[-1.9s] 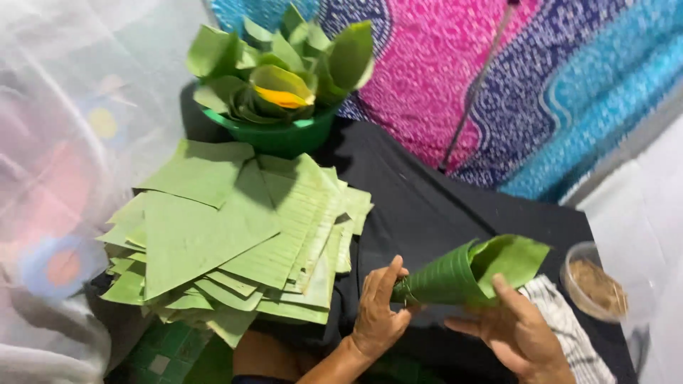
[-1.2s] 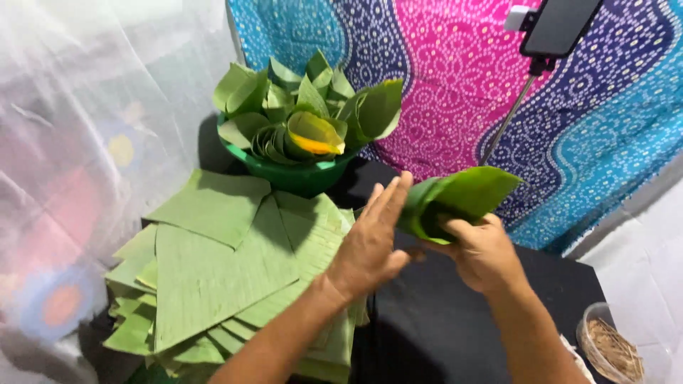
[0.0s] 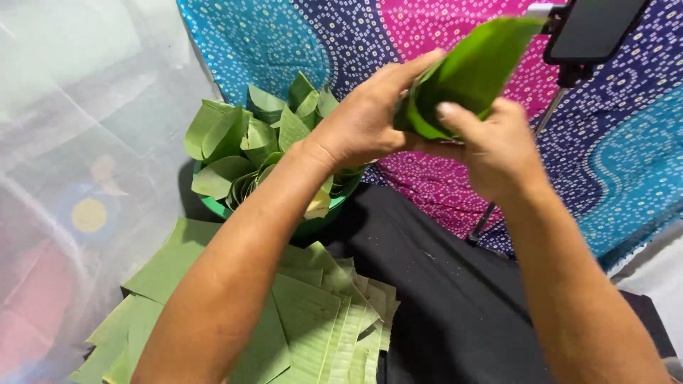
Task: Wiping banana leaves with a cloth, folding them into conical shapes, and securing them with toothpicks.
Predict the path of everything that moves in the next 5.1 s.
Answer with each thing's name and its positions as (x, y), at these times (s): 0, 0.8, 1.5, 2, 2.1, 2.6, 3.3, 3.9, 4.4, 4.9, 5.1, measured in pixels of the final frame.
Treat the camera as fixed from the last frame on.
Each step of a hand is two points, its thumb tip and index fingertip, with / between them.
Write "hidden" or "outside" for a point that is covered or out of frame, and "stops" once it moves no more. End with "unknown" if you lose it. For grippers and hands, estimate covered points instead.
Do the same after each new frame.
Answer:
rolled banana leaf cone: (459, 85) (378, 119) (356, 149) stops
cut banana leaf sheet: (171, 261) (171, 261) (171, 261) (171, 261) (171, 261) (191, 261) (256, 309) (273, 307) (364, 365) outside outside
left hand: (420, 150)/(441, 52) (373, 164)/(363, 105) (343, 138)/(330, 101) (181, 289)/(170, 269) (213, 304)/(191, 271) (212, 312)/(223, 300) outside (214, 320)/(174, 291) (279, 382)/(284, 351) outside/(388, 382) outside/(390, 383)
right hand: (447, 108)/(434, 95) (377, 135)/(375, 125) (386, 145)/(382, 141) (356, 292)/(357, 272) (343, 311)/(344, 292) (283, 348)/(298, 314) (314, 337)/(317, 335) (328, 337)/(331, 328) outside outside outside

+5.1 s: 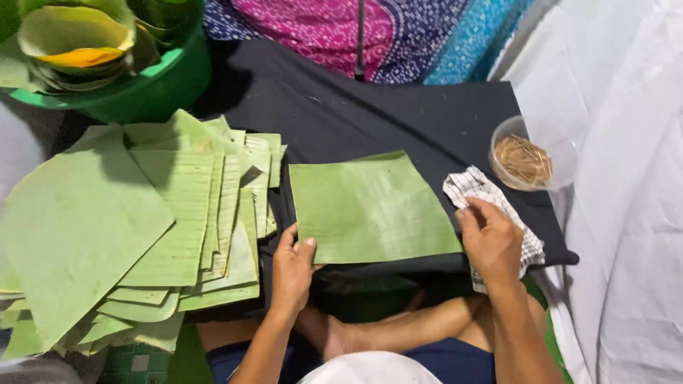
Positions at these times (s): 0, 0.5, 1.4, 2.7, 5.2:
cut banana leaf sheet: (368, 211) (372, 210) (407, 205) (406, 202) (368, 210)
white checkered cloth: (493, 213) (485, 219) (343, 237) (363, 219) (418, 202)
left hand: (309, 242)/(303, 223) (316, 235)/(312, 221) (329, 229)/(335, 217) (330, 230)/(336, 214) (341, 301)/(337, 291)
right hand: (460, 214)/(468, 201) (475, 217)/(477, 199) (322, 223)/(315, 205) (338, 205)/(345, 181) (389, 186)/(404, 162)

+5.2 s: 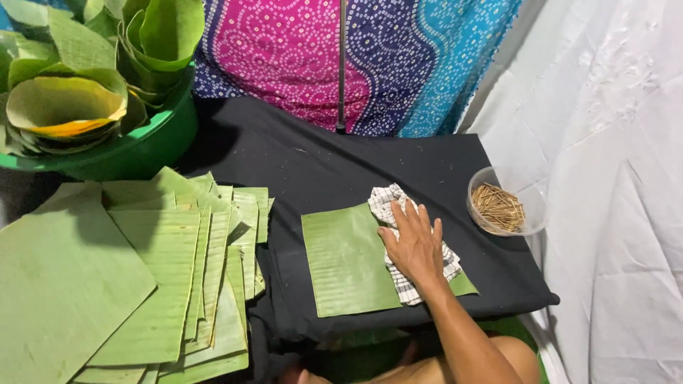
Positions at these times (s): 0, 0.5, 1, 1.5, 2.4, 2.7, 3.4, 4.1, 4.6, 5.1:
cut banana leaf sheet: (368, 259) (368, 259) (393, 248) (372, 257) (374, 254) (381, 256) (373, 266) (382, 249) (358, 255) (357, 251)
white checkered cloth: (411, 243) (414, 237) (362, 274) (428, 232) (449, 254) (454, 255) (536, 227) (361, 265) (381, 261) (415, 262)
left hand: (350, 365)/(346, 356) (329, 277)/(310, 252) (315, 262)/(315, 239) (316, 264)/(322, 246) (320, 269)/(327, 254) (331, 278)/(348, 263) (316, 253)/(326, 252) (302, 256)/(307, 248) (303, 250)/(305, 242) (306, 251)/(307, 240)
right hand: (382, 229)/(396, 204) (386, 226)/(398, 200) (335, 263)/(329, 240) (412, 217)/(407, 198) (431, 236)/(430, 217) (436, 251)/(430, 225) (548, 230)/(565, 198) (344, 255)/(344, 226) (381, 246)/(374, 227) (407, 249)/(405, 224)

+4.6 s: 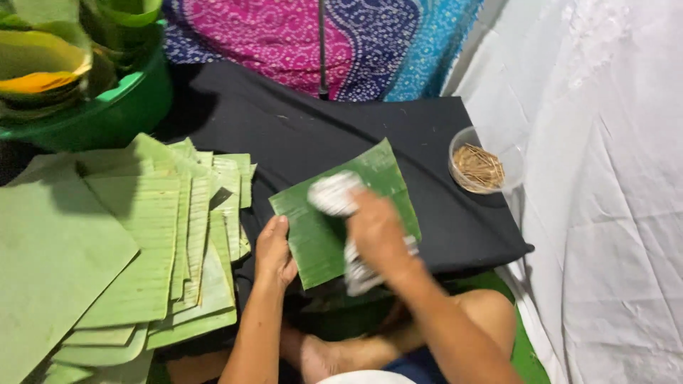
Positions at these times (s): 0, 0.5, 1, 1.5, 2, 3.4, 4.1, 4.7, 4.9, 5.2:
cut banana leaf sheet: (336, 222) (334, 218) (355, 207) (339, 222) (341, 218) (318, 201) (352, 223) (359, 223) (352, 219) (350, 221)
white checkered cloth: (357, 226) (391, 228) (313, 249) (398, 200) (351, 221) (435, 231) (439, 216) stops
left hand: (282, 222)/(284, 214) (285, 222)/(286, 212) (288, 223)/(288, 214) (288, 224)/(291, 214) (290, 226)/(292, 215) (269, 217)/(271, 204) (297, 286)/(320, 289) (337, 288)/(322, 242) (322, 273)/(331, 255) (351, 261)/(336, 231)
right hand: (357, 211)/(350, 193) (384, 216)/(383, 192) (297, 228)/(293, 203) (398, 182)/(395, 163) (333, 205)/(333, 178) (431, 211)/(425, 185) (431, 199)/(412, 200) (427, 243)/(421, 231) (442, 220)/(429, 214) (420, 244)/(410, 239)

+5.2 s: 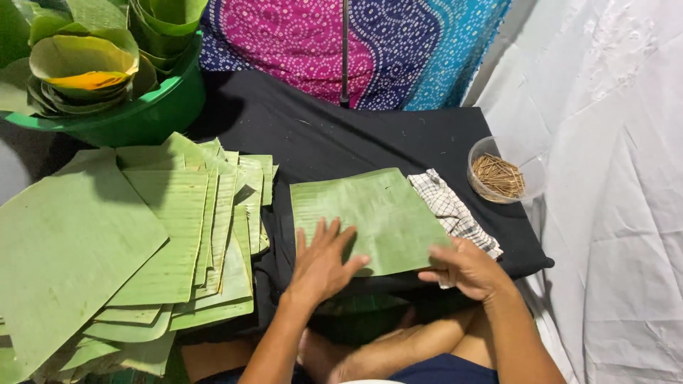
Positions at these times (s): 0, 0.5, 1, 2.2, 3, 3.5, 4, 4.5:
cut banana leaf sheet: (366, 222) (375, 232) (375, 233) (369, 243) (373, 240) (374, 236) (372, 237) (369, 242)
left hand: (367, 259)/(352, 230) (364, 288)/(369, 248) (371, 251)/(365, 232) (362, 216)/(361, 187) (361, 209)/(377, 195) (363, 207)/(365, 197) (360, 211)/(383, 194) (363, 234)/(380, 194)
right hand: (434, 247)/(425, 242) (427, 245)/(424, 222) (425, 235)/(423, 201) (431, 251)/(402, 234) (423, 234)/(404, 231) (440, 240)/(419, 206) (417, 221)/(405, 215) (404, 246)/(389, 216)

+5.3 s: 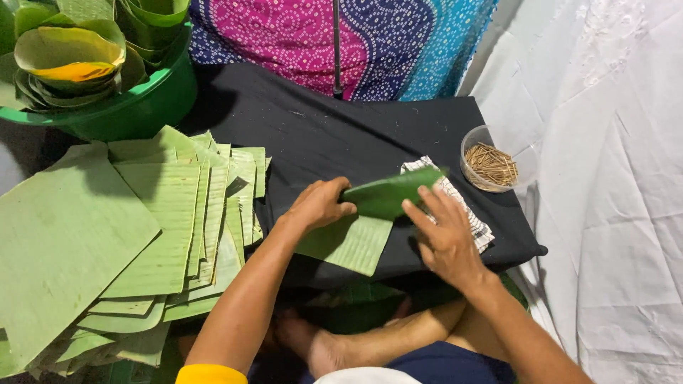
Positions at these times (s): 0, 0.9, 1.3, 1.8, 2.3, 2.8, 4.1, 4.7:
cut banana leaf sheet: (363, 219) (348, 210) (347, 206) (359, 188) (344, 178) (361, 184) (330, 219) (329, 225)
left hand: (352, 212)/(347, 196) (346, 203)/(336, 194) (341, 200)/(332, 194) (358, 209)/(338, 191) (357, 214)/(322, 186) (354, 227)/(347, 200) (338, 210)/(330, 212) (327, 204)/(324, 209)
right hand: (417, 231)/(400, 206) (361, 263)/(354, 242) (364, 252)/(356, 236) (380, 219)/(387, 187) (360, 231)/(380, 192) (344, 226)/(374, 185) (343, 265)/(360, 218) (352, 243)/(348, 223)

